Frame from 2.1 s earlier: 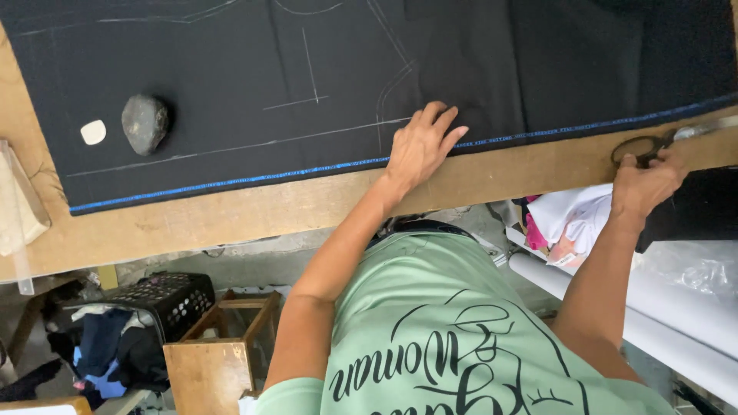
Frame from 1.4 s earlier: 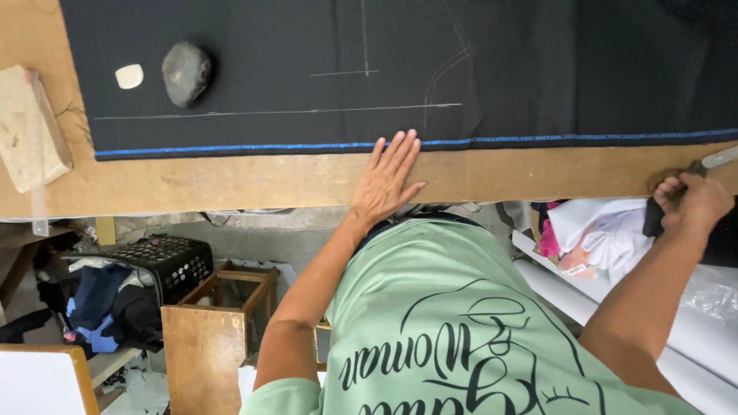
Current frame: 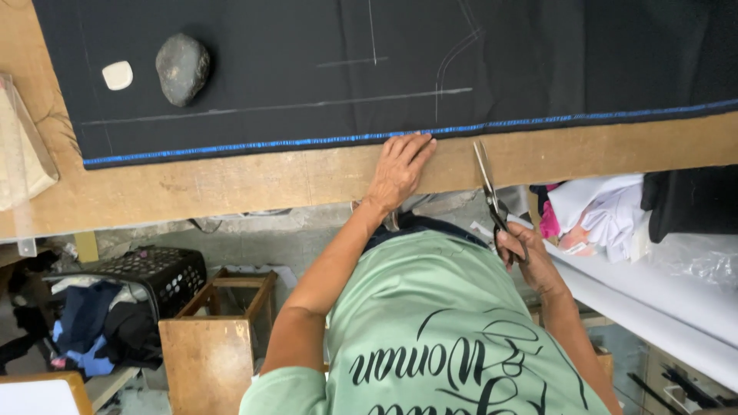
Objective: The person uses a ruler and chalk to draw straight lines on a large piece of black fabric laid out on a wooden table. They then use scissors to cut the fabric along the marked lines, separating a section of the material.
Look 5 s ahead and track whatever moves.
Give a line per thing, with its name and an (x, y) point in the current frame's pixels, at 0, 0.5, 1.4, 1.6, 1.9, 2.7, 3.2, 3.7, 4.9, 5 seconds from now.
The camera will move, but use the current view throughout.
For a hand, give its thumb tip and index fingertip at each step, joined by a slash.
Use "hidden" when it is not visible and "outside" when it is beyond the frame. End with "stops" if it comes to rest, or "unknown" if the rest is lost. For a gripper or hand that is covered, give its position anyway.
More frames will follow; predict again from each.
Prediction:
black-handled metal scissors: (491, 196) (477, 189) (475, 185) (474, 184) (476, 178) (474, 161) (472, 157) (472, 159) (533, 125) (530, 122)
left hand: (424, 156)/(436, 145) (424, 155)/(435, 140) (447, 159)/(455, 132) (448, 159)/(454, 131) (447, 159)/(453, 131) (447, 158)/(453, 131) (446, 158)/(452, 131) (445, 158)/(452, 130) (477, 148)/(469, 135) (478, 146)/(472, 136)
right hand: (499, 232)/(497, 243) (477, 212)/(474, 230) (466, 206)/(473, 229) (465, 207)/(474, 231) (468, 197)/(474, 224) (465, 178)/(470, 207) (460, 175)/(468, 202) (466, 173)/(471, 201) (565, 126)/(597, 124) (564, 122)/(593, 117)

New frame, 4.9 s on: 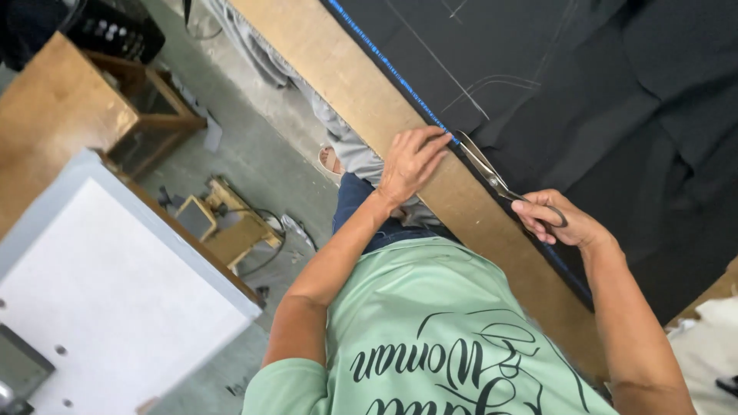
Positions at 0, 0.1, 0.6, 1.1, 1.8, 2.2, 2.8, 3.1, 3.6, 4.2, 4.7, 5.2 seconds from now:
black-handled metal scissors: (496, 182) (497, 179) (498, 177) (500, 177) (496, 173) (494, 174) (487, 164) (486, 165) (478, 156) (477, 154) (475, 154) (464, 141)
right hand: (514, 204)/(532, 226) (515, 202)/(535, 219) (515, 204)/(532, 215) (516, 204)/(536, 214) (509, 207)/(529, 213) (504, 212)/(527, 217) (496, 199)/(520, 206) (495, 205)/(520, 209) (487, 190)/(510, 199) (485, 189)/(508, 196) (486, 185)/(509, 196) (472, 174)/(496, 186)

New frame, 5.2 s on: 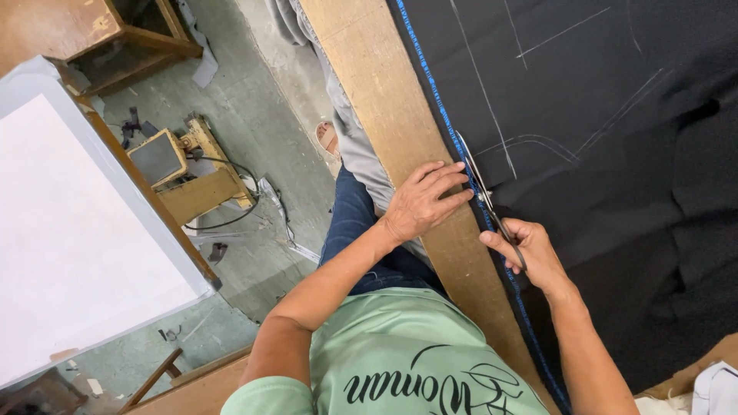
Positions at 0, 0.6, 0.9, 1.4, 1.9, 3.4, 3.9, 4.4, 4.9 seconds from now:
black-handled metal scissors: (483, 197) (482, 196) (479, 184) (476, 181) (472, 166) (462, 145) (459, 130) (455, 125) (452, 113)
right hand: (480, 235)/(500, 254) (477, 239)/(501, 255) (478, 221)/(499, 240) (469, 223)/(493, 237) (470, 200)/(490, 223) (455, 185)/(479, 203) (458, 162)/(477, 189) (448, 167)/(472, 185) (452, 143)/(470, 172)

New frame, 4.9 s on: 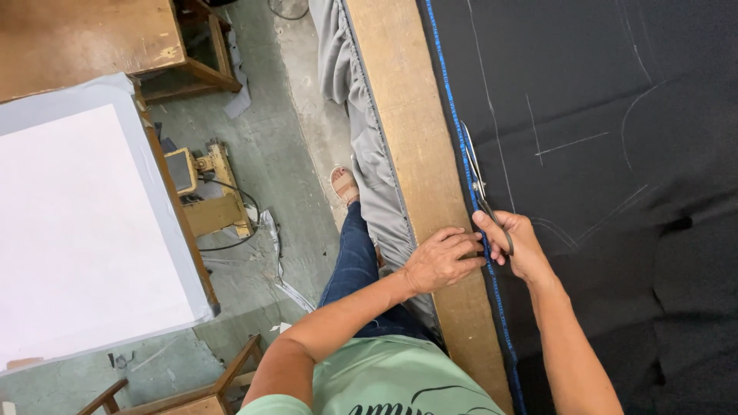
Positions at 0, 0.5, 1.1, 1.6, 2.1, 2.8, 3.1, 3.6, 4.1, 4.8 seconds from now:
black-handled metal scissors: (479, 188) (476, 183) (476, 184) (472, 167) (470, 161) (465, 148) (464, 131) (463, 122) (463, 117) (457, 102)
left hand: (479, 267)/(481, 262) (479, 264)/(481, 260) (453, 186)/(464, 164) (453, 185)/(463, 165) (452, 184)/(462, 164) (452, 180)/(460, 163) (452, 181)/(458, 165) (452, 176)/(456, 164) (452, 173)/(457, 162) (451, 170)/(455, 161)
right hand: (476, 213)/(488, 240) (468, 215)/(485, 236) (468, 217)/(486, 237) (466, 197)/(482, 221) (467, 190)/(481, 215) (454, 182)/(475, 203) (459, 159)/(473, 186) (455, 151)/(472, 178) (459, 145)/(473, 171) (448, 134)/(464, 157)

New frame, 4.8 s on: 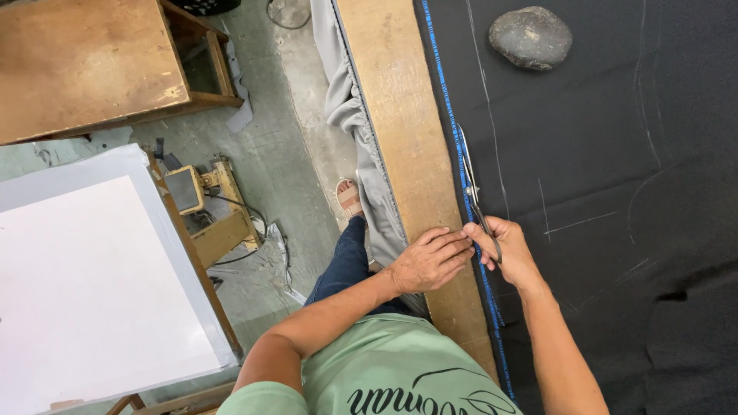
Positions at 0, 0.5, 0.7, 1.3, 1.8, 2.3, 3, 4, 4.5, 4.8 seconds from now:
black-handled metal scissors: (472, 193) (472, 194) (473, 193) (470, 175) (466, 175) (467, 156) (463, 147) (462, 128) (459, 115) (456, 116)
left hand: (466, 264)/(470, 254) (448, 190)/(463, 173) (450, 189)/(461, 168) stops
right hand: (463, 225)/(478, 247) (462, 227)/(480, 248) (468, 224)/(480, 246) (470, 204)/(480, 231) (461, 212)/(476, 229) (464, 186)/(476, 212) (462, 174)/(473, 204) (457, 157)/(472, 186) (453, 145)/(470, 173) (444, 152)/(466, 175)

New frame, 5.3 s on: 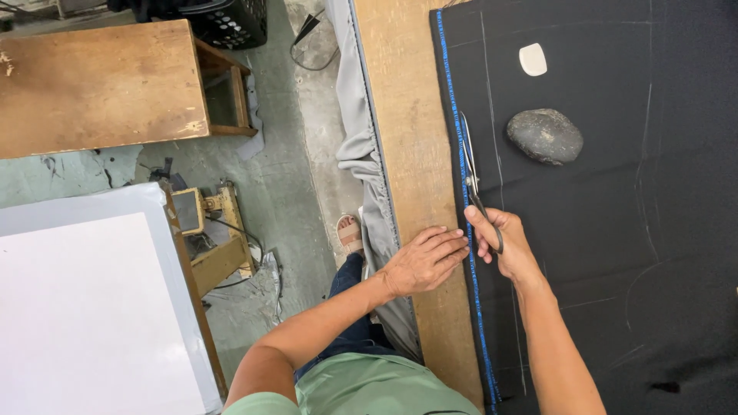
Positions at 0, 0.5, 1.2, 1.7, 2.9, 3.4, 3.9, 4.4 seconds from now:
black-handled metal scissors: (472, 183) (468, 181) (467, 167) (466, 169) (465, 171) (465, 161) (463, 154) (463, 140)
left hand: (460, 264)/(467, 252) (460, 262)/(467, 251) (458, 262)/(466, 251) (457, 263)/(469, 250) (422, 154)/(443, 139) (431, 148)/(449, 125) stops
right hand: (466, 207)/(478, 238) (457, 213)/(473, 239) (460, 193)/(473, 223) (451, 199)/(468, 222) (451, 202)/(469, 225) (456, 189)/(469, 219) (453, 186)/(468, 211) (458, 167)/(468, 197)

